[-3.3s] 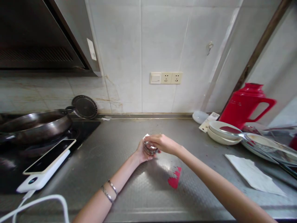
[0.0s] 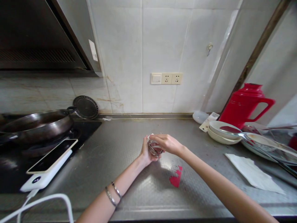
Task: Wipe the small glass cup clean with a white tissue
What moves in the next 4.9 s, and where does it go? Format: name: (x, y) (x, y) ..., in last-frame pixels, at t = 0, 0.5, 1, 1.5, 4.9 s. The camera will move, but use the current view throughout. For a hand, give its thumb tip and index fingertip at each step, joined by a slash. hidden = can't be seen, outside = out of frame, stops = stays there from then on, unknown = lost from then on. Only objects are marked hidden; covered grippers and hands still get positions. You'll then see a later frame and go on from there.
small white tissue: (152, 136) (156, 136) (158, 142) (156, 146) (155, 136)
left hand: (148, 135)/(159, 145) (147, 136)/(158, 143) (146, 138)/(156, 142) (145, 138)/(154, 142) (146, 138)/(155, 139)
right hand: (154, 145)/(149, 140) (165, 144)/(155, 140) (163, 150)/(155, 146) (161, 155)/(153, 147) (160, 144)/(154, 144)

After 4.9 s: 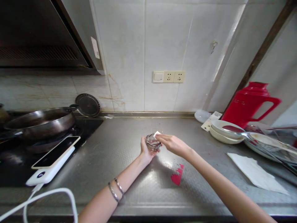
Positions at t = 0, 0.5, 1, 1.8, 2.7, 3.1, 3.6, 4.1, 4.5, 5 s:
small white tissue: (157, 134) (153, 144) (158, 138) (165, 128) hidden hidden hidden hidden (165, 140) (162, 134)
right hand: (162, 142)/(156, 142) (158, 150)/(151, 149) (151, 146)/(145, 142) (170, 125)/(165, 124) (158, 138)/(159, 144) (157, 140)/(160, 146) (160, 135)/(161, 139) (158, 137)/(161, 138) (164, 135)/(161, 132) (163, 133)/(165, 133)

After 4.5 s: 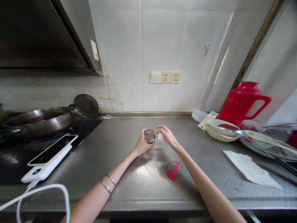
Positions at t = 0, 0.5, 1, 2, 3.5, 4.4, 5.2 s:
small white tissue: (161, 137) (157, 131) (151, 133) (152, 133) (159, 128) (156, 130) (154, 136)
left hand: (155, 144)/(148, 130) (153, 147)/(148, 132) (154, 149)/(151, 132) (153, 149)/(151, 133) (157, 149)/(152, 132) (159, 146)/(153, 134) (161, 144)/(153, 135)
right hand: (159, 131)/(157, 129) (158, 129)/(160, 129) (154, 135)/(148, 133) (155, 135)/(150, 133) (162, 127)/(159, 130) (161, 130)/(156, 131) (158, 135)/(154, 137)

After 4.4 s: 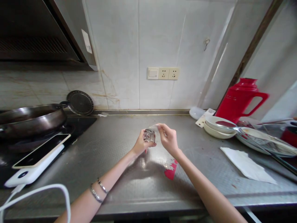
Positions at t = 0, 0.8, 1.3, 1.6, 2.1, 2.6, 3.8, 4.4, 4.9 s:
small white tissue: (154, 128) (151, 134) (152, 127) (151, 128) (153, 126) (150, 134) (156, 128) hidden hidden
left hand: (157, 145)/(150, 132) (158, 143)/(151, 133) (158, 142)/(151, 134) (157, 139)/(150, 133) (158, 141)/(152, 135) (156, 137)/(151, 133) (155, 138)/(150, 132) (151, 132)/(153, 133) (155, 147)/(145, 122)
right hand: (158, 128)/(154, 129) (155, 133)/(152, 136) (156, 128)/(151, 128) (156, 131)/(150, 130) (157, 128)/(152, 127) (155, 137)/(148, 134) (159, 127)/(154, 127) (147, 144)/(147, 124) (148, 138)/(149, 126)

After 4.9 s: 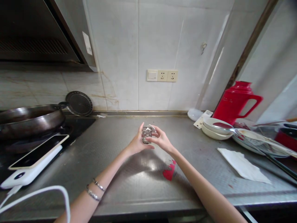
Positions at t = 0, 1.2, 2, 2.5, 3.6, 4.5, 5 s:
small white tissue: hidden (153, 128) (146, 136) (148, 131) (146, 133) (154, 129) (148, 132)
left hand: (154, 148)/(144, 123) (153, 143)/(145, 129) (151, 145)/(147, 129) (156, 147)/(150, 132) (155, 146)/(151, 133) (153, 139)/(147, 132) (153, 139)/(150, 135)
right hand: (147, 138)/(148, 127) (157, 127)/(152, 128) (150, 137)/(143, 137) (152, 132)/(146, 130) (150, 136)/(144, 133) (157, 128)/(153, 126) (152, 136)/(146, 132)

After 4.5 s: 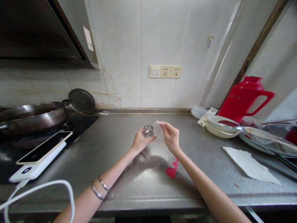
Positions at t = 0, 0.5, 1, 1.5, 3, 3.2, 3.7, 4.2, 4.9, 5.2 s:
small white tissue: (157, 126) (151, 130) (156, 128) (152, 124) (152, 126) (150, 128) (149, 131) (148, 136) (146, 135) (154, 128)
left hand: (156, 137)/(149, 129) (156, 137)/(153, 133) (156, 135)/(150, 130) (155, 134)/(155, 133) (156, 144)/(150, 126) (155, 144)/(151, 127) (159, 144)/(152, 128) unknown
right hand: (161, 125)/(156, 123) (155, 133)/(149, 130) (159, 126)/(156, 128) (154, 133)/(150, 123) (156, 129)/(150, 127) (155, 132)/(148, 128) (155, 136)/(147, 132) (156, 139)/(148, 136) (152, 139)/(144, 136) (160, 133)/(153, 128)

